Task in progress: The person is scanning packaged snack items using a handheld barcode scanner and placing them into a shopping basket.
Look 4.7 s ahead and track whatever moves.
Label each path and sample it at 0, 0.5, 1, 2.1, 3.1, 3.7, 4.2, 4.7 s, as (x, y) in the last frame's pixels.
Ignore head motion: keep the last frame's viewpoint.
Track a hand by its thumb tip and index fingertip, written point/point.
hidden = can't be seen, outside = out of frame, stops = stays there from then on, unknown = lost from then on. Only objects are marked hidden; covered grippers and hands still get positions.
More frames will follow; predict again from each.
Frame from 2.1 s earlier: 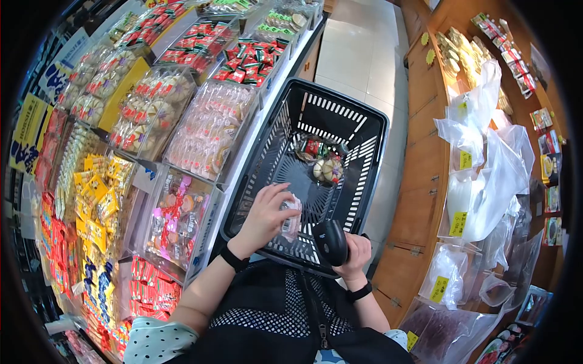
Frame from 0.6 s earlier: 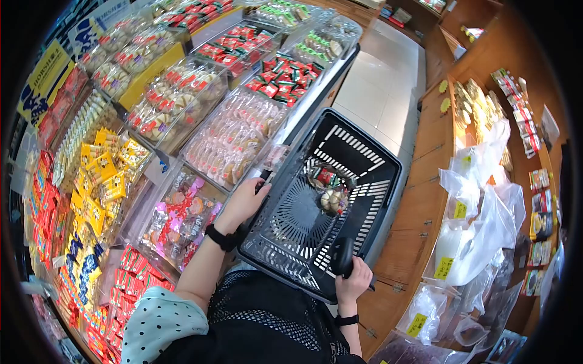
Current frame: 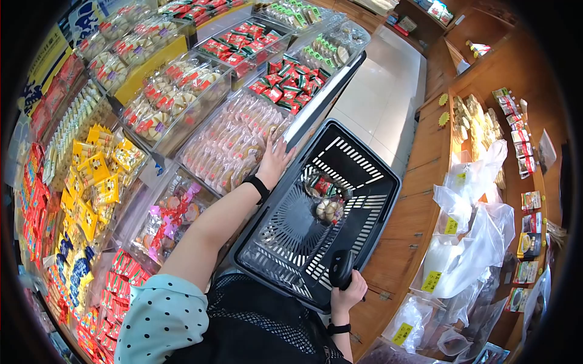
black plastic shopping basket: (317, 217) (319, 216) (321, 217) (327, 219) (330, 211) (322, 212) (315, 214) (315, 211)
round scored pastry in clear wrapper: (332, 209) (332, 209) (332, 209) (332, 209) (346, 209) (326, 240) (160, 111) (153, 121)
left hand: (279, 163)/(292, 144) (276, 160)/(275, 153) (252, 146)/(259, 138) (337, 199)/(343, 183) (348, 203)/(343, 207) (322, 236)/(326, 236) (160, 125)/(169, 101) (155, 131)/(157, 116)
right hand: (342, 281)/(353, 269) (345, 281)/(354, 270) (346, 277)/(359, 271) (347, 281)/(360, 271) (341, 277)/(355, 265) (334, 275)/(345, 265) (337, 268)/(350, 262) (339, 269)/(351, 260)

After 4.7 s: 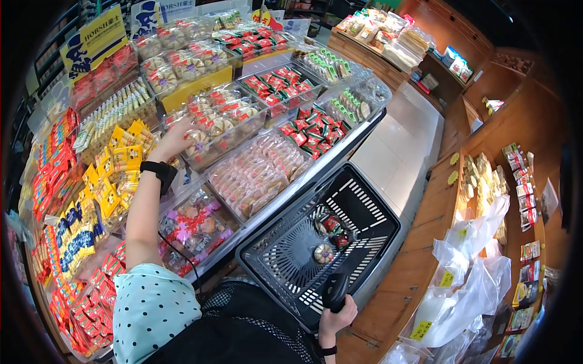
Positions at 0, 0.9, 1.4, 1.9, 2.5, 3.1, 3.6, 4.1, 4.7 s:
black handheld barcode scanner: (335, 292) (337, 297) (333, 293) (332, 292) (328, 292) (335, 293) (335, 290) (359, 296) (357, 295)
black plastic shopping basket: (319, 246) (336, 242) (333, 238) (329, 244) (322, 246) (322, 246) (320, 245) (320, 237) (329, 225)
round scored pastry in clear wrapper: (324, 254) (325, 250) (329, 244) (341, 245) (259, 199) (189, 136) (180, 134) hidden hidden
left hand: (194, 144)/(199, 131) (320, 264)/(331, 250) (336, 246)/(330, 248) (328, 240)/(338, 238) (244, 199)/(251, 197) (191, 142)/(199, 140) (210, 146)/(193, 116) (279, 235)/(282, 211) (268, 227)/(287, 207)
right hand: (333, 301)/(345, 293) (334, 305)/(347, 295) (331, 298)/(346, 291) (331, 298)/(344, 291) (329, 301)/(339, 293) (333, 300)/(345, 294) (332, 299)/(345, 293) (345, 299)/(361, 298) (343, 293)/(360, 293)

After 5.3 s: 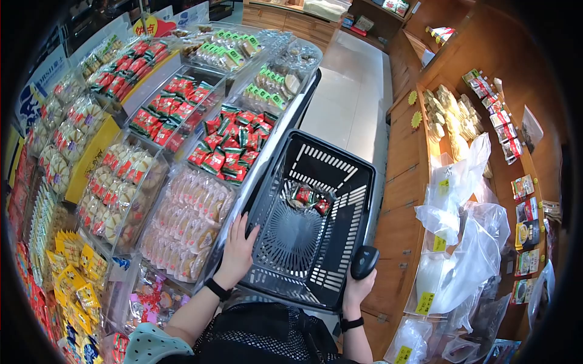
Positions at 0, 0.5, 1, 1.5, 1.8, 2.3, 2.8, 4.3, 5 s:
black handheld barcode scanner: (364, 262) (370, 231) (363, 239) (352, 238) (349, 232) (347, 223) (345, 220) (349, 220) (352, 217)
black plastic shopping basket: (305, 220) (324, 199) (331, 196) (325, 189) (321, 181) (319, 173) (314, 172) (322, 173) (315, 174)
red and green snack packet: (303, 195) (303, 195) (303, 195) (307, 177) (302, 177) (337, 187) (330, 193) (241, 114) (241, 114)
red and green snack packet: (322, 207) (322, 207) (322, 207) (322, 207) (322, 207) (322, 207) (322, 207) (332, 186) (348, 185)
left hand: (245, 246)/(257, 224) (264, 212)/(271, 197) (341, 189)/(342, 172) (308, 186)/(315, 167) (307, 184)/(307, 170) (333, 178)/(339, 175) (327, 181)/(337, 180) (329, 185)/(334, 179) (348, 174)/(355, 179)
right hand: (351, 265)/(366, 264) (356, 238)/(371, 234) (359, 242)/(371, 232) (357, 243)/(362, 228) (355, 234)/(359, 222) (349, 226)/(358, 213) (345, 222)/(354, 212) (348, 221)/(356, 214) (350, 221)/(360, 214)

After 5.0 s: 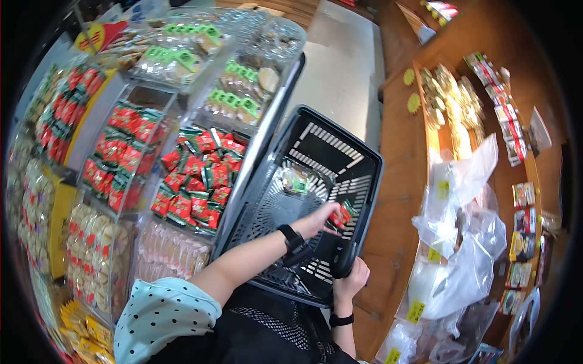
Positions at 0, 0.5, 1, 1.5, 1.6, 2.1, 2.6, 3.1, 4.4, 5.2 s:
black handheld barcode scanner: (343, 259) (343, 258) (343, 257) (347, 258) (348, 258) (353, 252) (351, 250) (357, 243) (356, 246) (352, 240)
black plastic shopping basket: (301, 207) (297, 215) (296, 216) (306, 220) (310, 220) (316, 223) (323, 228) (324, 229) (321, 208) (305, 185)
red and green snack packet: (341, 216) (284, 196) hidden hidden hidden hidden hidden hidden hidden hidden
round cake in clear wrapper with green label: (294, 182) (294, 182) (294, 182) (294, 182) (294, 182) (294, 182) (294, 182) (294, 182) (294, 176) (289, 169)
left hand: (340, 210)/(349, 214) (278, 190)/(281, 186) (296, 238)/(293, 216) (245, 242)/(235, 223) (246, 244)/(232, 225) (241, 247)/(226, 231) (241, 249)/(224, 234) (246, 250)/(226, 238) (316, 199)/(319, 176) (299, 172)/(298, 167)
right hand: (342, 263)/(352, 256) (336, 262)/(350, 257) (341, 261)/(351, 256) (343, 263)/(355, 256) (345, 262)/(356, 256) (352, 261)/(361, 247) (352, 259)/(362, 247) (356, 253)/(366, 242) (359, 251)/(366, 239) (352, 243)/(360, 232)

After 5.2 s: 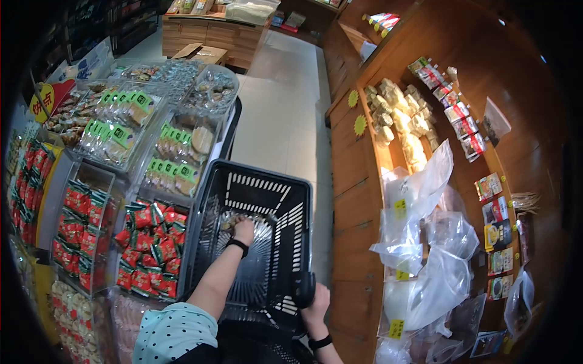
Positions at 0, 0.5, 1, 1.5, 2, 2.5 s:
round cake in clear wrapper with green label: (239, 223) (287, 242) (287, 249) (287, 238) (205, 154) (185, 168)
left hand: (247, 226)/(245, 221) (272, 232)/(286, 222) (270, 242)/(285, 231) (263, 237)/(276, 224) (194, 165)/(193, 146) (197, 179)/(200, 167)

